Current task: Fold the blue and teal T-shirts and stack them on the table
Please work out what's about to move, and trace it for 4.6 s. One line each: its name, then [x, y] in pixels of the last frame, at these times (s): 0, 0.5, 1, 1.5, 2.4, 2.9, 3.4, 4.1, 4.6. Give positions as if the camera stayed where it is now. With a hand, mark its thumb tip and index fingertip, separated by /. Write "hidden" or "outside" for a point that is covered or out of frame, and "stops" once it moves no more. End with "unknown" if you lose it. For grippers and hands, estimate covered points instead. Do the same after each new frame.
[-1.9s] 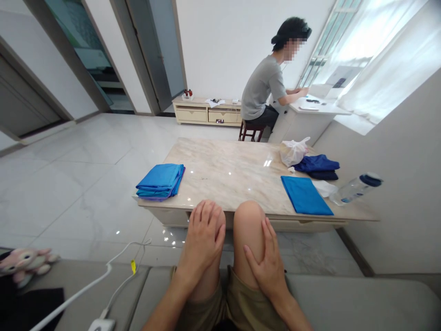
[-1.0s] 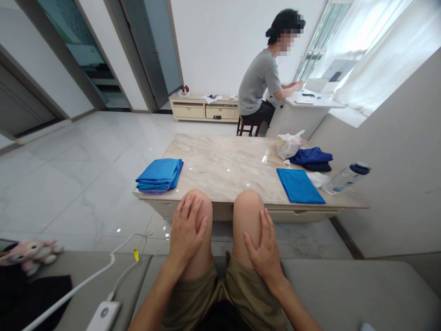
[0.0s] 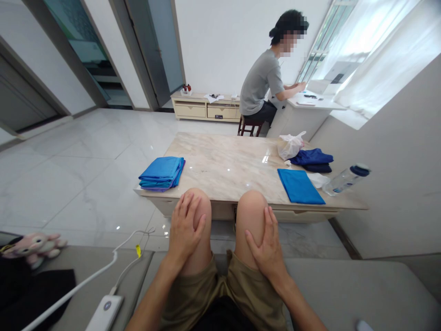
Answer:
blue Yantai Marathon T-shirt: [162, 169] [162, 169] [164, 166] [177, 143] [225, 160] [229, 158] [225, 159] [217, 173] [220, 169]
left hand: [201, 214]/[200, 196] [197, 200]/[198, 189] [173, 174]/[169, 172] [170, 124]/[171, 130] [218, 148]/[218, 154] [228, 153]/[227, 156] [197, 145]/[198, 146] [223, 141]/[220, 150] [198, 139]/[196, 147]
right hand: [248, 228]/[266, 207] [245, 205]/[249, 189] [251, 206]/[256, 190] [238, 193]/[240, 187] [227, 159]/[228, 166] [226, 153]/[227, 156] [259, 152]/[262, 153] [217, 176]/[219, 175] [254, 164]/[249, 163]

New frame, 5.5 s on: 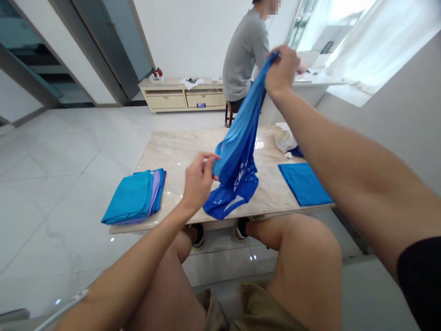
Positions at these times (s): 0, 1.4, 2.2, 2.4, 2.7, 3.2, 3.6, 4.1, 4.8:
blue Yantai Marathon T-shirt: [238, 161] [229, 178] [234, 190] [233, 192] [222, 194] [218, 195] [222, 196] [221, 193] [223, 178]
left hand: [213, 157]/[217, 161] [205, 195]/[205, 192] [220, 188]/[218, 176] [217, 189]/[211, 176] [200, 196]/[195, 181] [194, 198]/[184, 177] [196, 192]/[181, 177] [196, 172]/[192, 168] [198, 152]/[195, 146]
right hand: [273, 65]/[262, 64] [249, 194]/[244, 195] [255, 173]/[257, 177] [257, 173]/[257, 177] [248, 173]/[249, 176] [253, 171]/[256, 174] [278, 173]/[279, 169] [239, 170]/[243, 163] [237, 150]/[239, 144]

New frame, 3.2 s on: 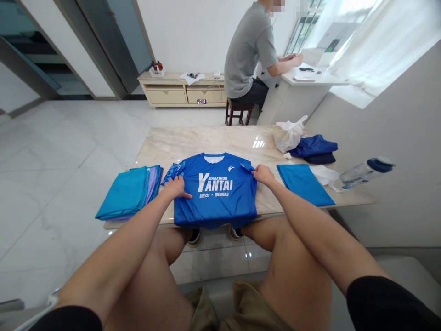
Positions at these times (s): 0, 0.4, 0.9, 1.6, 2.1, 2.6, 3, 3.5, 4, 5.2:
blue Yantai Marathon T-shirt: [215, 194] [220, 195] [218, 192] [221, 177] [220, 175] [221, 180] [221, 180] [221, 180] [222, 188] [220, 189]
left hand: [191, 197]/[182, 175] [193, 190]/[179, 175] [194, 171]/[189, 166] [197, 150]/[193, 144] [195, 187]/[198, 176] [184, 202]/[188, 189] [184, 202]/[188, 190] [185, 219]/[187, 207] [193, 179]/[193, 172] [194, 175]/[193, 167]
right hand: [251, 171]/[255, 173] [277, 173]/[278, 169] [238, 170]/[241, 163] [236, 149]/[238, 142] [242, 179]/[240, 169] [255, 195]/[254, 184] [252, 189]/[254, 179] [262, 208]/[261, 196] [270, 165]/[269, 165] [266, 163]/[268, 158]

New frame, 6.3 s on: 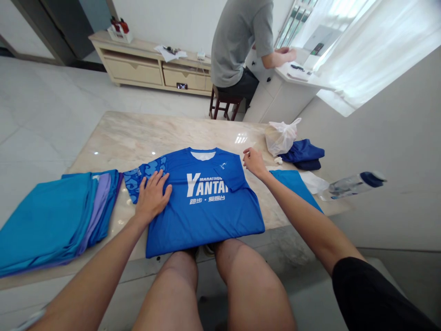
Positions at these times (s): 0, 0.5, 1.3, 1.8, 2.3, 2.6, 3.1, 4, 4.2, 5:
blue Yantai Marathon T-shirt: [206, 202] [206, 202] [206, 202] [207, 200] [209, 200] [209, 200] [208, 201] [205, 212] stops
left hand: [169, 185]/[168, 174] [170, 186]/[170, 173] [155, 183]/[153, 175] [147, 174]/[139, 180] [153, 162]/[150, 162] [193, 170]/[190, 165] [193, 176]/[195, 168] [196, 174]/[194, 162] [196, 174]/[195, 162] [188, 195]/[186, 180]
right hand: [245, 154]/[242, 154] [223, 175]/[220, 169] [227, 176]/[226, 165] stops

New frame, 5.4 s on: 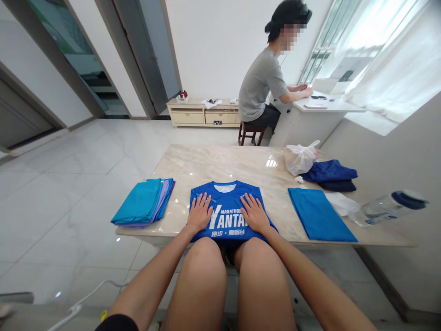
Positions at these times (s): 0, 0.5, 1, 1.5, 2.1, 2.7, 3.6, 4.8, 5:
blue Yantai Marathon T-shirt: [227, 227] [227, 227] [227, 227] [227, 227] [227, 227] [227, 227] [227, 227] [228, 235] [229, 236]
left hand: [211, 207]/[210, 196] [211, 206]/[211, 195] [211, 206]/[211, 195] [211, 206]/[211, 195] [211, 206]/[211, 195] [211, 206]/[211, 195] [211, 206]/[211, 195] [203, 188]/[198, 182] [203, 197]/[199, 188]
right hand: [241, 208]/[240, 197] [242, 208]/[241, 197] [242, 208]/[241, 197] [242, 208]/[241, 197] [242, 208]/[241, 197] [242, 208]/[241, 197] [242, 208]/[241, 197] [250, 191]/[250, 183] [251, 196]/[250, 188]

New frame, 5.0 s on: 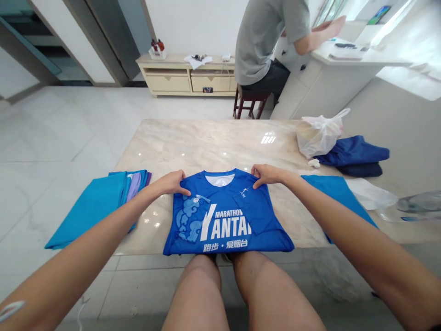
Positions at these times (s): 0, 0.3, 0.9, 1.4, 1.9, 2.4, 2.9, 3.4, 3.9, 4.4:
blue Yantai Marathon T-shirt: [225, 230] [224, 231] [220, 178] [223, 208] [223, 214] [222, 186] stops
left hand: [190, 194]/[185, 181] [190, 192]/[186, 187] [184, 117]/[177, 121] [168, 207]/[178, 200] [185, 229]/[190, 211] [199, 179]/[195, 166] [195, 192]/[192, 179] [193, 163]/[184, 154] [191, 196]/[192, 191] [195, 225]/[200, 221]
right hand: [253, 189]/[251, 177] [252, 186]/[255, 180] [251, 112]/[252, 117] [274, 195]/[272, 196] [270, 227]/[262, 220] [245, 181]/[243, 168] [256, 188]/[256, 176] [253, 164]/[260, 156] [255, 179]/[258, 167] [235, 206]/[239, 202]

